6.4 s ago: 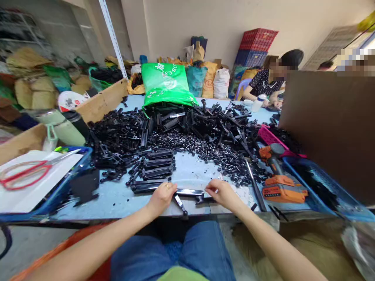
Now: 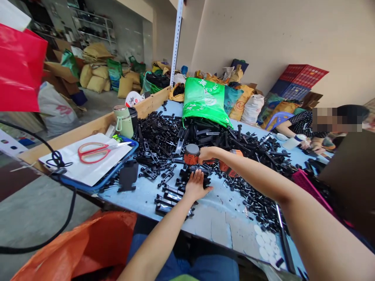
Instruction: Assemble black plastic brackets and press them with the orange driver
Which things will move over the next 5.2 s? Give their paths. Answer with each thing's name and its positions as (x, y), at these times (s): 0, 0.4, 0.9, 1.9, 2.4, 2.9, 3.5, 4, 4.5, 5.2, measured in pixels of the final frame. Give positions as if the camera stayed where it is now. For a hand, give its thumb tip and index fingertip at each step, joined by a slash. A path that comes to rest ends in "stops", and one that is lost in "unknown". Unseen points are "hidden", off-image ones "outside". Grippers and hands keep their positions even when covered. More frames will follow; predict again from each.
orange cordless driver: (206, 158) (203, 167) (201, 181) (181, 198) (239, 177) (240, 171) (236, 181) (232, 193) (226, 208) (241, 226)
left hand: (213, 189)/(203, 173) (214, 189)/(204, 173) (206, 212)/(198, 192) (210, 212)/(201, 194) (201, 189)/(195, 176) (199, 181)/(198, 171) (200, 182)/(198, 173) (200, 209)/(192, 188) (192, 222)/(189, 197) (191, 219)/(189, 197)
right hand: (199, 161)/(202, 162) (196, 170)/(199, 171) (198, 187)/(199, 184) (179, 206)/(181, 203) (220, 172)/(221, 171) (224, 173)/(224, 171) (222, 185)/(222, 184) (219, 195)/(219, 193) (215, 210)/(216, 208) (224, 224)/(220, 218)

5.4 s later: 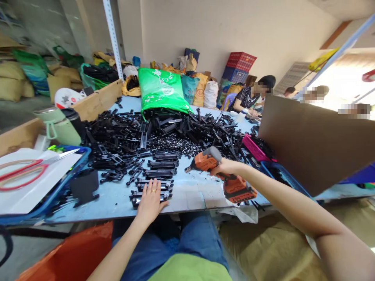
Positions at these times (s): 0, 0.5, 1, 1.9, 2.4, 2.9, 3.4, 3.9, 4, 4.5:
orange cordless driver: (223, 173) (242, 169) (255, 167) stops
batch of assembled black brackets: (157, 180) (157, 180) (157, 180) (150, 217) outside hidden hidden hidden hidden hidden
black plastic channel piece: hidden hidden hidden hidden hidden (139, 137) (144, 135) (148, 139) (160, 147) (191, 178)
black ball-ended bracket arm: hidden hidden hidden hidden hidden hidden hidden (135, 175) (144, 177) (168, 185)
left hand: (168, 199)/(161, 181) (168, 200)/(161, 181) (138, 200)/(136, 197) (135, 225)/(135, 220) outside (66, 274)/(69, 274) (111, 182)/(124, 169) (133, 178)/(136, 168) (143, 180)/(145, 171) (169, 185)/(169, 179)

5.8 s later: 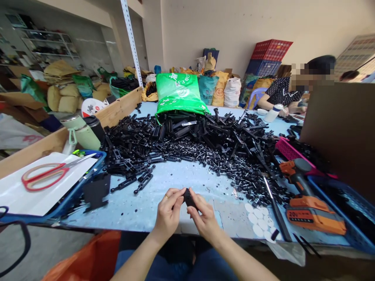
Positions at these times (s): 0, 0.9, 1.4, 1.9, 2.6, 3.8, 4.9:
black plastic channel piece: (191, 199) (209, 247) (245, 200) (245, 200) (233, 192) (197, 200) (194, 205)
black ball-ended bracket arm: (180, 199) (182, 246) (192, 228) (188, 235) (178, 213) (183, 203) (182, 225)
left hand: (182, 200)/(187, 190) (163, 241)/(161, 249) (196, 229)/(192, 232) (196, 242)/(190, 243) (174, 214)/(168, 229) (187, 203)/(190, 193) (184, 207)/(194, 203)
right hand: (190, 209)/(189, 189) (216, 262)/(200, 233) (192, 219)/(188, 220) (193, 234)/(195, 235) (225, 198)/(227, 193) (197, 205)/(191, 192) (267, 164)/(269, 161)

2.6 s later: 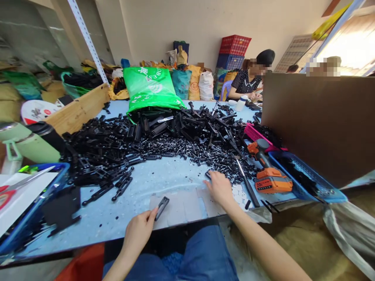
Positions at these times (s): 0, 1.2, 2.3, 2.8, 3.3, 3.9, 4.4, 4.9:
black plastic channel piece: (210, 176) (176, 190) (176, 196) (175, 201) (175, 203) (181, 196) stops
black ball-ended bracket arm: (161, 208) (162, 196) (165, 218) (165, 217) (157, 208) (174, 212) stops
black bracket base link: hidden hidden hidden (191, 213) (189, 205) (200, 200) (205, 199) (194, 202)
left hand: (158, 210)/(154, 225) (168, 196)/(171, 186) (168, 201)/(177, 195) (179, 202)/(184, 193) (183, 210)/(180, 198) (198, 159)/(196, 156) (162, 185)/(162, 188) (165, 201)/(167, 196)
right hand: (205, 183)/(207, 179) (178, 195)/(172, 185) (237, 147)/(238, 145) (198, 214)/(199, 208) (195, 207)/(196, 202) (201, 190)/(200, 185) (198, 173)/(196, 172) (197, 191)/(192, 189)

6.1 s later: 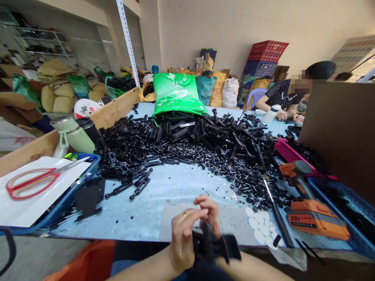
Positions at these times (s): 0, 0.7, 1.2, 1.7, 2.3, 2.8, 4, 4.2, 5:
black plastic channel piece: (210, 244) (181, 178) stops
black bracket base link: (229, 247) (181, 174) stops
black plastic channel piece: hidden (198, 148) (194, 211) (195, 210) (189, 197) (189, 190) (187, 191) (189, 210) (188, 210)
black ball-ended bracket arm: hidden (140, 183) (164, 198) (166, 203) (179, 203) (181, 194) (178, 188) (177, 198) (176, 233)
left hand: (187, 237)/(207, 219) (148, 184)/(146, 183) (165, 200)/(167, 192) (166, 203)/(168, 198) (182, 206)/(183, 193) (179, 201)/(181, 187) (178, 191)/(183, 180) unknown
right hand: (216, 218)/(201, 208) (198, 157)/(201, 155) (197, 206)/(195, 195) (191, 201)/(190, 195) (190, 201)/(184, 188) (192, 199)/(190, 180) (187, 201)/(190, 180) (182, 192)/(178, 181) (205, 203)/(195, 199)

